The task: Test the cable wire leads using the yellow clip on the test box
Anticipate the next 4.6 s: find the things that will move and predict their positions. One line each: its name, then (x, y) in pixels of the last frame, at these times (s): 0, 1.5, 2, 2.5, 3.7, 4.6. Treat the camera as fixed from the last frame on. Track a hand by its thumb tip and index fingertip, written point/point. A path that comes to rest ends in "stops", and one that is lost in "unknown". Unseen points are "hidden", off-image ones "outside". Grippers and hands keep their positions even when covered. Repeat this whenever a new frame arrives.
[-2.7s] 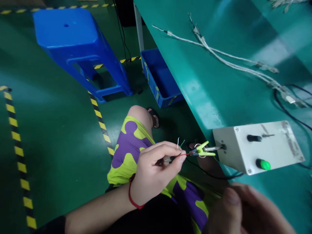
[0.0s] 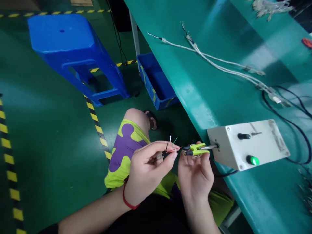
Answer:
cable with colored wire leads: (166, 153) (169, 154) (168, 155) (164, 158) (185, 185) (182, 188)
left hand: (174, 155)/(175, 154) (177, 154)/(177, 156) (175, 156)/(177, 157) (172, 159)/(171, 160) (190, 188)/(197, 190) (197, 194)/(192, 194)

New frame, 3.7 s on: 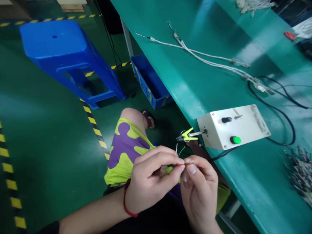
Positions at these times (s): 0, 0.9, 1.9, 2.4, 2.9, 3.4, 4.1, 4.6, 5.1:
cable with colored wire leads: (175, 164) (172, 168) (159, 144) (159, 142) (161, 142) (161, 142) (161, 143) (158, 144) (167, 161)
left hand: (180, 167)/(183, 165) (186, 171)/(181, 171) (168, 145)/(167, 143) (169, 144)/(168, 142) (171, 144)/(170, 141) (171, 144)/(171, 141) (168, 143)/(170, 142) (166, 144)/(167, 143) (176, 161)/(178, 161)
right hand: (188, 165)/(188, 163) (191, 163)/(193, 170) (200, 137)/(190, 125) (196, 134)/(189, 128) (196, 134)/(189, 128) (197, 134)/(189, 128) (212, 147)/(248, 138) (213, 145)/(240, 138) (181, 166)/(183, 155)

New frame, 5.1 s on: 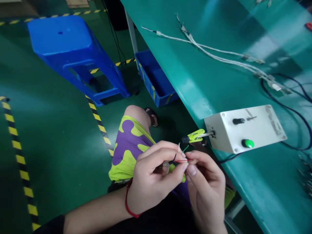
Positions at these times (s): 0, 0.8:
cable with colored wire leads: (173, 162) (180, 178)
left hand: (183, 164)/(185, 165) (192, 181)/(190, 184)
right hand: (188, 169)/(190, 157) (199, 177)/(202, 183)

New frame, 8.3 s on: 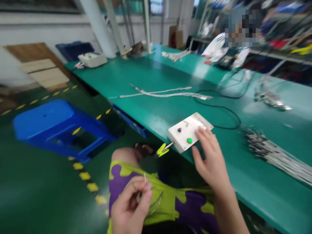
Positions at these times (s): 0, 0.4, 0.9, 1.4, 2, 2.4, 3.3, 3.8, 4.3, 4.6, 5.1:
cable with colored wire leads: (144, 187) (147, 187) (148, 189) (149, 189) (150, 190) (152, 192) (152, 191) (152, 185) (148, 185) (138, 174) (138, 167)
left hand: (150, 189)/(147, 193) (154, 185)/(153, 187) (156, 187)/(155, 187) (156, 186)/(154, 189) (156, 190)/(159, 186) (158, 191)/(161, 186) (158, 190)/(162, 186) (156, 184)/(160, 181) (155, 182)/(156, 180) (145, 171)/(145, 171) (145, 163)/(144, 162)
right hand: (198, 151)/(196, 136) (161, 185)/(160, 179) (160, 183)/(161, 182) (159, 178)/(164, 182) (161, 179)/(163, 182) (162, 178)/(164, 179) (160, 177)/(163, 179) (164, 177)/(164, 173) (159, 178)/(160, 176) (163, 155)/(160, 149) (165, 149)/(161, 143)

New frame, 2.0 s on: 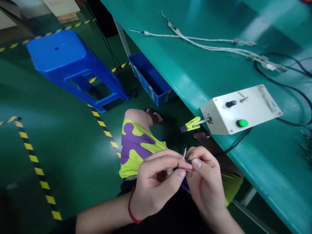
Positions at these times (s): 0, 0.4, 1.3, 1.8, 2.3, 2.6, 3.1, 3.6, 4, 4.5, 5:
cable with colored wire leads: (176, 168) (177, 170) (177, 170) (177, 162) (171, 160) (159, 143) (159, 135) (162, 133) (165, 133) stops
left hand: (184, 172)/(192, 170) (187, 173)/(196, 172) (187, 172)/(196, 171) (184, 164)/(190, 162) (181, 160)/(184, 158) (169, 142)/(169, 143) (169, 133)/(169, 133) (171, 134)/(171, 131) (174, 131)/(172, 130) stops
right hand: (193, 161)/(193, 164) (192, 160)/(194, 162) (189, 157)/(192, 160) (195, 158)/(196, 154) (185, 157)/(188, 155) (195, 131)/(189, 122) (199, 124)/(191, 116) (197, 124)/(193, 119) stops

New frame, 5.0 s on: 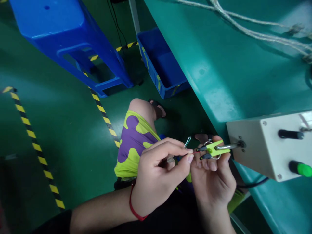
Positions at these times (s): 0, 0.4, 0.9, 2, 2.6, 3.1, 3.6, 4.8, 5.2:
cable with colored wire leads: (177, 157) (177, 158) (178, 159) (178, 160) (176, 162) (194, 191) (208, 225) (211, 233) (211, 232)
left hand: (190, 158)/(191, 158) (189, 158)/(191, 159) (190, 159)/(192, 160) (191, 163)/(192, 162) (188, 164)/(189, 164) (202, 200)/(211, 208) (213, 230)/outside (215, 230)/outside (213, 225)/outside

